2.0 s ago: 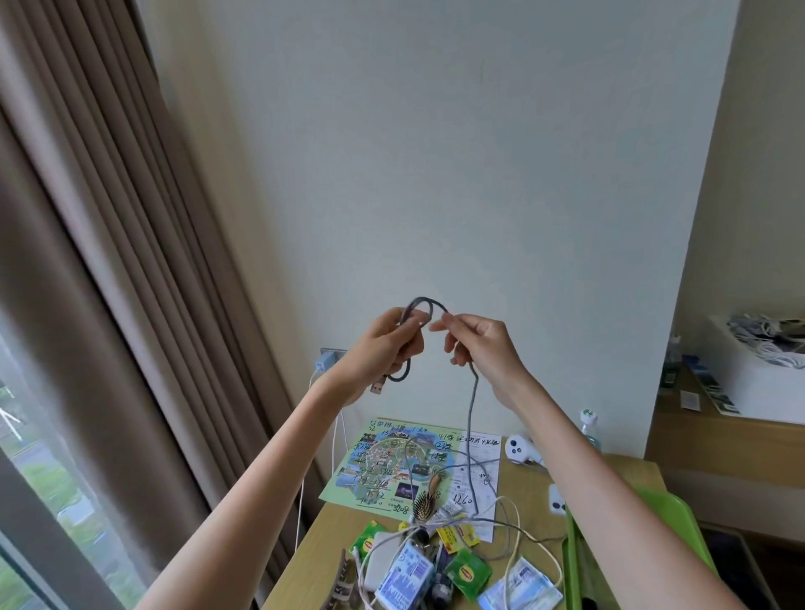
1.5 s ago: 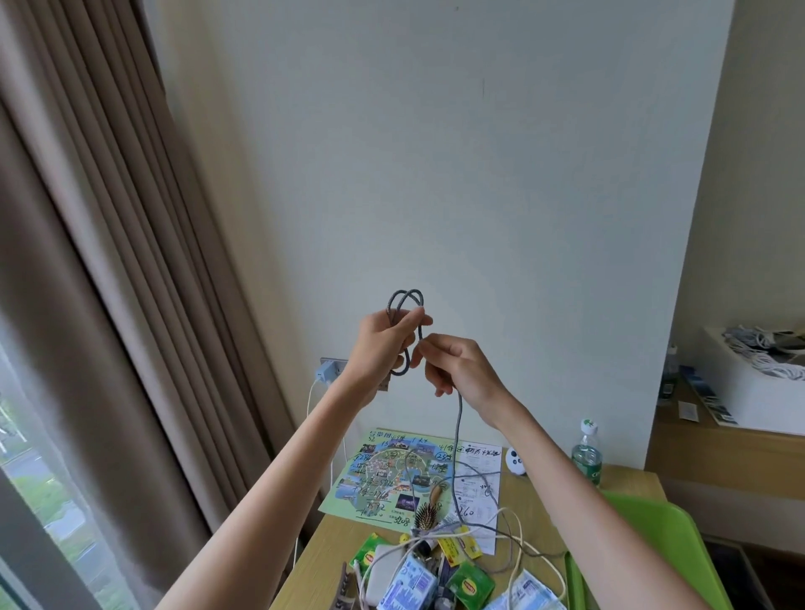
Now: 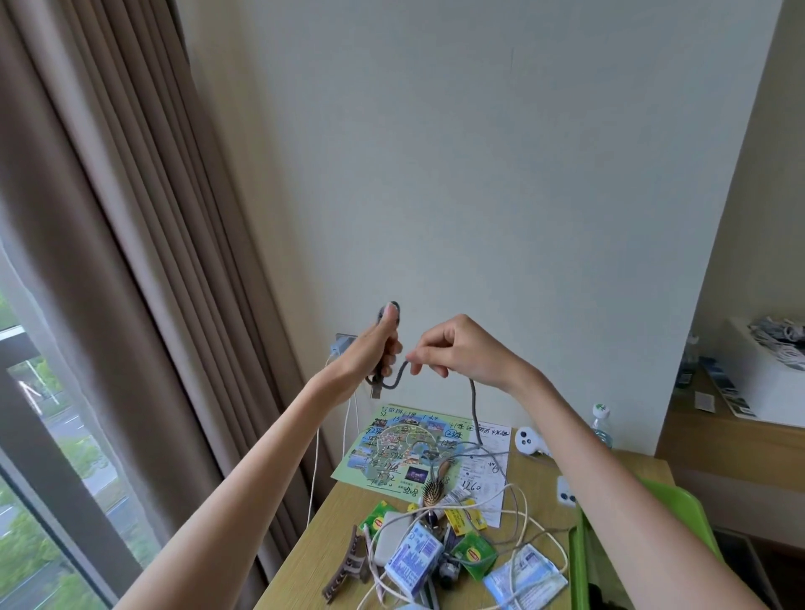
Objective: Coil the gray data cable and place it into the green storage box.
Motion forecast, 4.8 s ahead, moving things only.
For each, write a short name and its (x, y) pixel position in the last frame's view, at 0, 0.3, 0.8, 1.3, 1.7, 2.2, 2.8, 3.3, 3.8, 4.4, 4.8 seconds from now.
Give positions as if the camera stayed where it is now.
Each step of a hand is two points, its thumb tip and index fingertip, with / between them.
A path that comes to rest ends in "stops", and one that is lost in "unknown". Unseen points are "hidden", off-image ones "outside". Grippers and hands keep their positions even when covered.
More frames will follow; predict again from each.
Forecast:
gray braided data cable: (389, 352) (416, 364) (417, 329) (418, 302) (411, 293) (359, 306) (384, 341) (383, 341) (377, 354) (395, 381) (417, 377)
left hand: (395, 304)/(396, 345) (449, 338)/(432, 371) (428, 323)/(415, 340) (424, 285)/(439, 293) (415, 267)/(420, 290) (364, 280)/(357, 298) (386, 304)/(377, 340) (390, 337)/(378, 349) (383, 350)/(379, 363) (403, 374)/(390, 391) (416, 370)/(424, 385)
right hand: (406, 352)/(413, 370) (436, 330)/(434, 330) (453, 316)/(453, 334) (436, 309)/(437, 337) (436, 340)/(439, 359) (452, 367)/(462, 383) (412, 306)/(411, 322) (400, 314)/(399, 328) (394, 344)/(399, 353) (411, 361)/(409, 373) (454, 398)/(446, 420)

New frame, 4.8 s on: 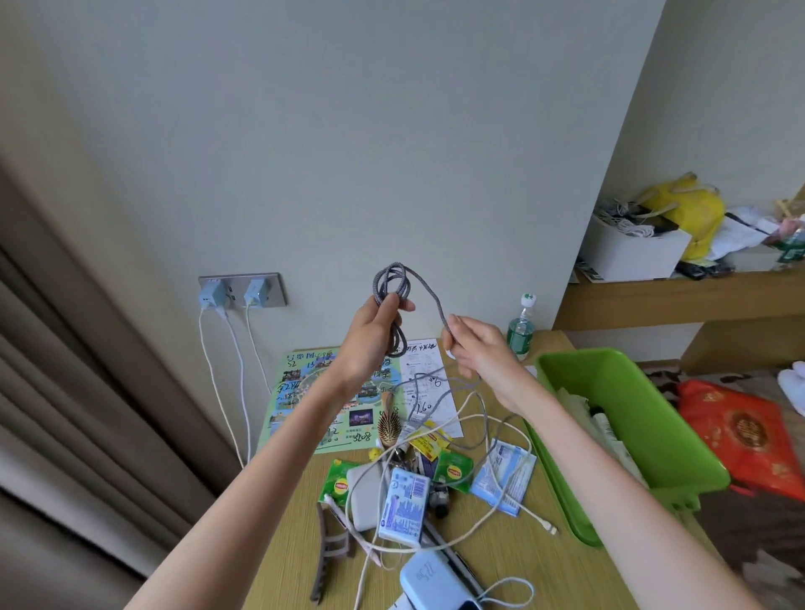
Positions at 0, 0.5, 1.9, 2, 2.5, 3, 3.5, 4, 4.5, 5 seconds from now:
gray braided data cable: (395, 302) (413, 373) (374, 444) (398, 447) (463, 456) (415, 429) (410, 438) (364, 419) (367, 430) (432, 460)
left hand: (393, 293)/(411, 309) (412, 358)/(423, 377) (375, 420)/(382, 442) (401, 426)/(410, 445) (469, 444)/(476, 468) (411, 417)/(441, 415) (409, 416)/(431, 433) (351, 403)/(364, 424) (365, 407)/(376, 422) (440, 449)/(456, 447)
right hand: (448, 317)/(446, 347) (428, 398)/(436, 432) (435, 438)/(429, 446) (447, 423)/(440, 435) (469, 413)/(464, 412) (452, 428)/(448, 449) (425, 452)/(430, 474) (429, 464)/(433, 466) (447, 437)/(444, 438) (449, 434)/(462, 435)

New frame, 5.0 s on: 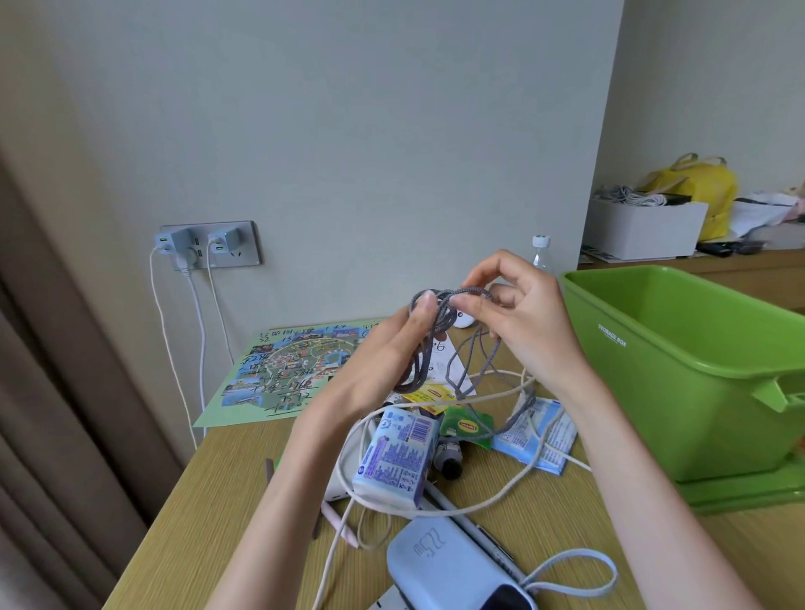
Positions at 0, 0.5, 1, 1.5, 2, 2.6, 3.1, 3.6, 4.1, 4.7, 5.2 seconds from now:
gray braided data cable: (428, 332) (425, 321) (414, 305) (378, 298) (329, 296) (399, 318) (438, 337) (394, 306) (407, 307) (365, 294) (332, 302)
left hand: (437, 291)/(463, 313) (432, 314)/(445, 328) (416, 296)/(428, 315) (379, 281)/(410, 291) (325, 273)/(342, 275) (410, 303)/(417, 319) (451, 322)/(467, 321) (395, 287)/(432, 278) (410, 290)/(440, 298) (364, 274)/(378, 279) (340, 287)/(346, 287)
right hand: (451, 297)/(470, 289) (473, 287)/(458, 307) (436, 294)/(430, 327) (422, 369)/(418, 365) (452, 348)/(442, 342) (443, 299)/(431, 288) (440, 297)/(464, 293) (454, 291)/(451, 331) (426, 308)/(437, 355) (415, 347)/(443, 385) (447, 353)/(457, 359)

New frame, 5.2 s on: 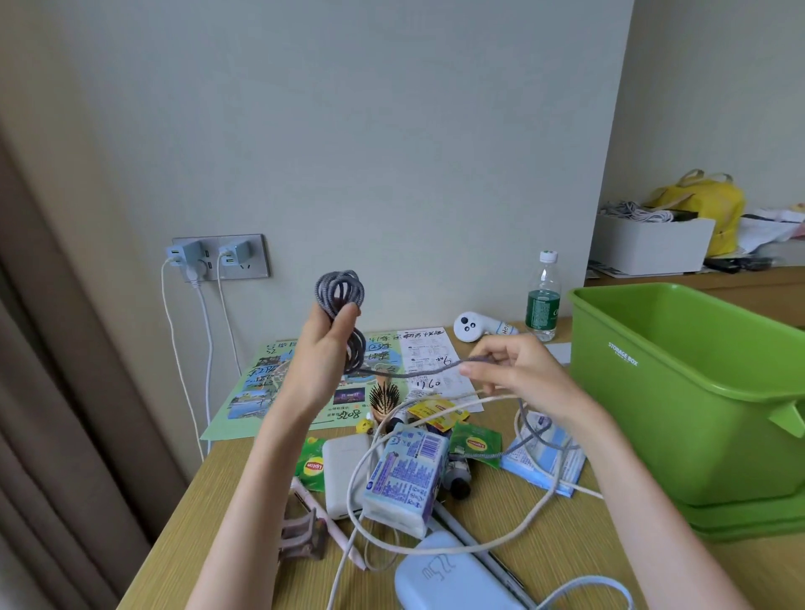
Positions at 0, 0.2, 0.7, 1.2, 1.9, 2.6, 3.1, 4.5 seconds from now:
gray braided data cable: (342, 317) (387, 332) (457, 359) (429, 348) (434, 333) (347, 311) (355, 305) (450, 358)
left hand: (351, 302)/(356, 302) (395, 328)/(397, 326) (489, 350)/(497, 354) (438, 328)/(461, 342) (438, 310)/(450, 334) (337, 284)/(357, 285) (344, 275)/(365, 279) (471, 333)/(480, 357)
right hand: (457, 369)/(466, 376) (470, 332)/(468, 343) (469, 306)/(464, 322) (481, 317)/(477, 341) (442, 329)/(443, 370) (499, 383)/(493, 387) (430, 409)/(435, 414) (485, 296)/(473, 323)

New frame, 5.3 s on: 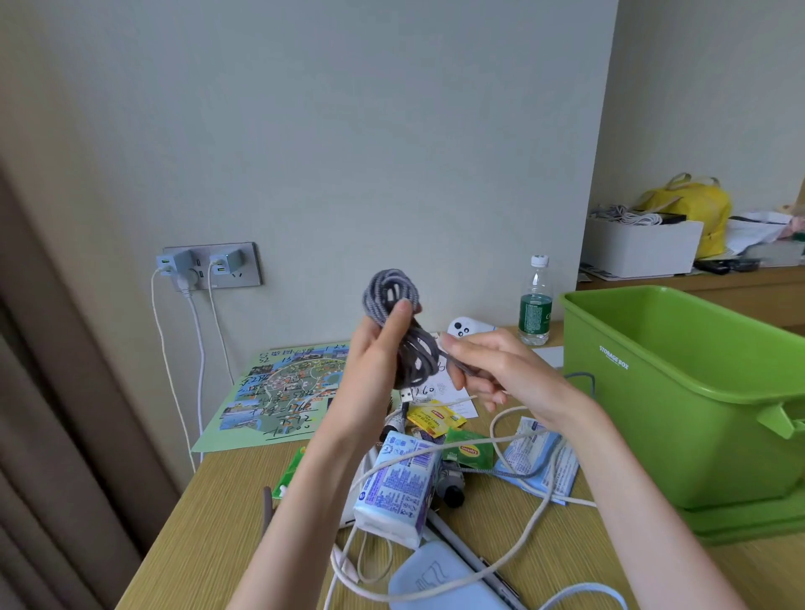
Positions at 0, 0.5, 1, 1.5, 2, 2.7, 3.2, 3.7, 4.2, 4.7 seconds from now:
gray braided data cable: (402, 327) (345, 331) (438, 366) (441, 357) (427, 338) (355, 321) (361, 329) (440, 363) (431, 352) (413, 330)
left hand: (409, 300)/(423, 317) (346, 297)/(359, 319) (451, 330)/(468, 344) (457, 343)/(462, 355) (441, 320)/(450, 330) (355, 296)/(370, 293) (380, 312)/(378, 318) (479, 377)/(463, 370) (451, 355)/(448, 347) (430, 321)/(434, 318)
right hand: (437, 338)/(458, 384) (470, 365)/(505, 376) (462, 330)/(466, 357) (478, 296)/(478, 325) (446, 317)/(461, 361) (449, 405)/(467, 416) (457, 336)/(449, 349) (453, 316)/(457, 353) (493, 290)/(490, 330) (434, 320)/(439, 368)

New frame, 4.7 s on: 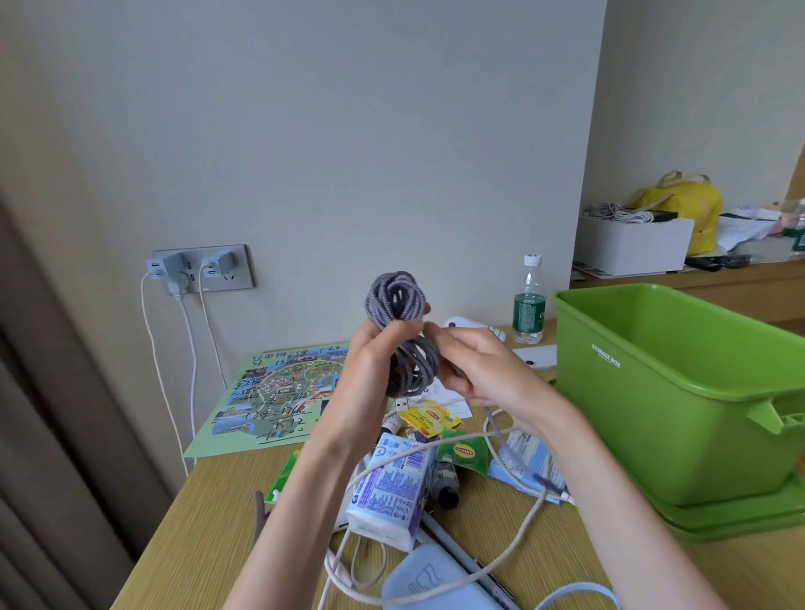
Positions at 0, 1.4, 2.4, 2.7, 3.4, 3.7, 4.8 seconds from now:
gray braided data cable: (404, 331) (459, 383) (462, 349) (422, 337) (409, 348) (428, 348) (434, 343)
left hand: (420, 322)/(425, 319) (493, 420)/(466, 420) (500, 375)/(464, 336) (457, 335)/(418, 313) (428, 323)/(407, 327) (449, 331)/(428, 330) (445, 362)/(441, 316)
right hand: (425, 321)/(431, 369) (430, 345)/(428, 348) (454, 356)/(447, 353) (431, 355)/(431, 361) (447, 326)/(433, 326) (453, 314)/(465, 322) (445, 342)/(459, 358)

